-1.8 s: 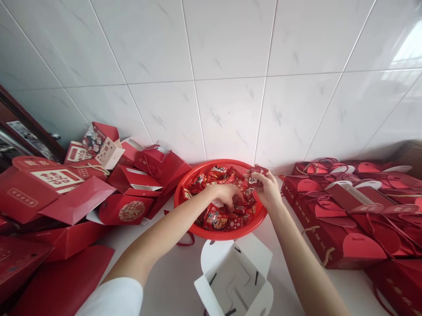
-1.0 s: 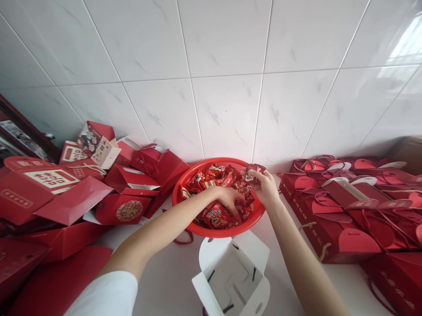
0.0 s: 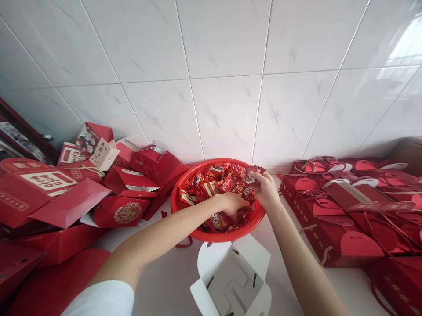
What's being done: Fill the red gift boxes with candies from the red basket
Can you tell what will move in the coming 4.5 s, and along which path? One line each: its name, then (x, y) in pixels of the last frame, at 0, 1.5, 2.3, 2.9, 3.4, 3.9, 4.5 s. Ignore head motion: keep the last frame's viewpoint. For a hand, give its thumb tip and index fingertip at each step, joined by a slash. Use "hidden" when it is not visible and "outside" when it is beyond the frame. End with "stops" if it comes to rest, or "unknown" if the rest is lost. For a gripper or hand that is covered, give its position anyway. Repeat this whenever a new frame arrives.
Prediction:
left hand: (233, 224)/(242, 214) (231, 220)/(229, 210) (250, 220)/(242, 220) (241, 225)/(244, 229) (233, 198)/(239, 202) (230, 220)/(238, 220) (226, 211)/(227, 203)

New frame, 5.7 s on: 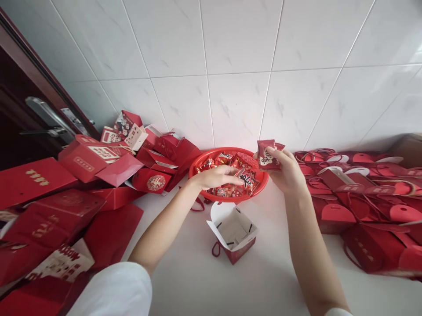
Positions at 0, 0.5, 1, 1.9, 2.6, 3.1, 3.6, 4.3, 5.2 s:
small red gift box with cord handles: (233, 234) (233, 234) (233, 234) (237, 235) (245, 242) (244, 242) (246, 244) (254, 231) (240, 251)
handful of red wrapped candies: (268, 154) (257, 176) (248, 186) (236, 234) hidden hidden hidden hidden hidden
red wrapped candy packet: (231, 178) (230, 236) (230, 236) (230, 236) hidden hidden hidden hidden hidden
left hand: (245, 184)/(243, 185) (235, 219)/(231, 211) (225, 203)/(224, 198) (220, 225)/(223, 209) (237, 239)/(250, 211) (241, 237)/(235, 220) (252, 249)/(243, 232) (249, 232)/(254, 223) (238, 202)/(241, 192)
right hand: (265, 147)/(261, 148) (246, 182)/(246, 181) (233, 192)/(239, 192) (251, 210)/(247, 204) (262, 252)/(252, 231) (253, 236)/(251, 231) (260, 223)/(255, 215) (279, 213)/(282, 220) (261, 231)/(253, 225)

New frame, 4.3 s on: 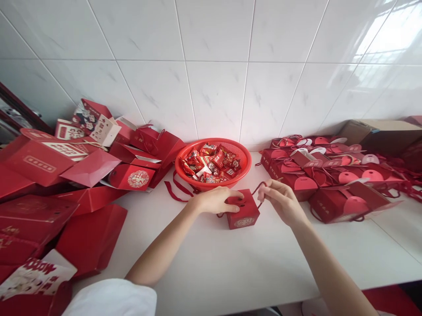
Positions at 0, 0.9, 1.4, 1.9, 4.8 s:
small red gift box with cord handles: (242, 210) (232, 230) (240, 213) (244, 214) (386, 201)
left hand: (239, 210)/(242, 203) (228, 183)/(230, 174) (244, 168)/(247, 161) (259, 169)/(257, 160) (246, 223)/(250, 224)
right hand: (263, 188)/(265, 194) (249, 207)/(241, 204) (252, 181)/(250, 166) (248, 188)/(246, 162) (366, 167)/(379, 171)

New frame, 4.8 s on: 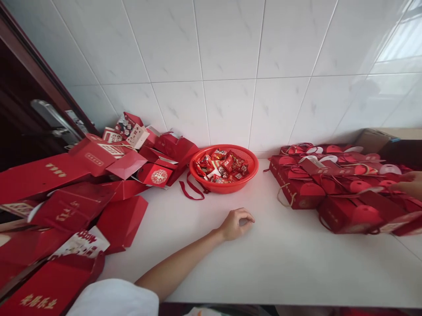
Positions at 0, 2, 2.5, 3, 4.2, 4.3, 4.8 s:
red gift box with rounded flaps and gold emblem: (68, 208) (68, 208) (68, 208) (68, 208) (148, 277) (178, 258) (233, 215)
tall red gift box with gold lettering and round seal: (43, 176) (80, 185) (112, 204) (137, 219) stops
left hand: (251, 224)/(255, 225) (107, 146)/(93, 147) unknown
right hand: (381, 175)/(396, 180) (253, 227)/(251, 229) (253, 228)/(251, 230) (253, 227)/(251, 231) (242, 235)/(240, 235) (243, 226)/(239, 223) (241, 213)/(236, 209)

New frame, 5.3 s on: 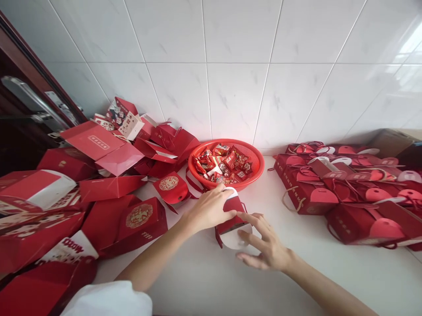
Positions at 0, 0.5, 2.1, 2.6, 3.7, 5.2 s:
red gift box with rounded flaps and gold emblem: (233, 225) (224, 223) (227, 215) stops
bunch of red and white wrapped candies: hidden hidden hidden (235, 162) (234, 159) (249, 152)
left hand: (236, 211)/(236, 197) (210, 228)/(229, 192) unknown
right hand: (242, 247)/(237, 238) (234, 232)/(224, 220) (233, 161)/(232, 162) (231, 160)/(233, 163) (231, 160)/(233, 158) (244, 148)/(244, 151)

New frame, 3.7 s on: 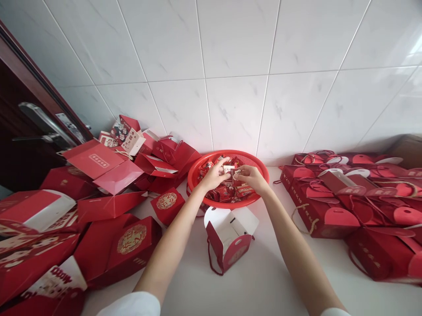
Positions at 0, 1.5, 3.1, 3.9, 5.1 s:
bunch of red and white wrapped candies: (236, 174) (252, 166) (248, 165) (245, 167) (253, 167)
left hand: (229, 174)/(231, 158) (234, 185)/(234, 180) unknown
right hand: (232, 175)/(235, 172) (246, 162)/(247, 164) (243, 163)/(243, 164) (241, 166)/(239, 163) (250, 158)/(249, 161)

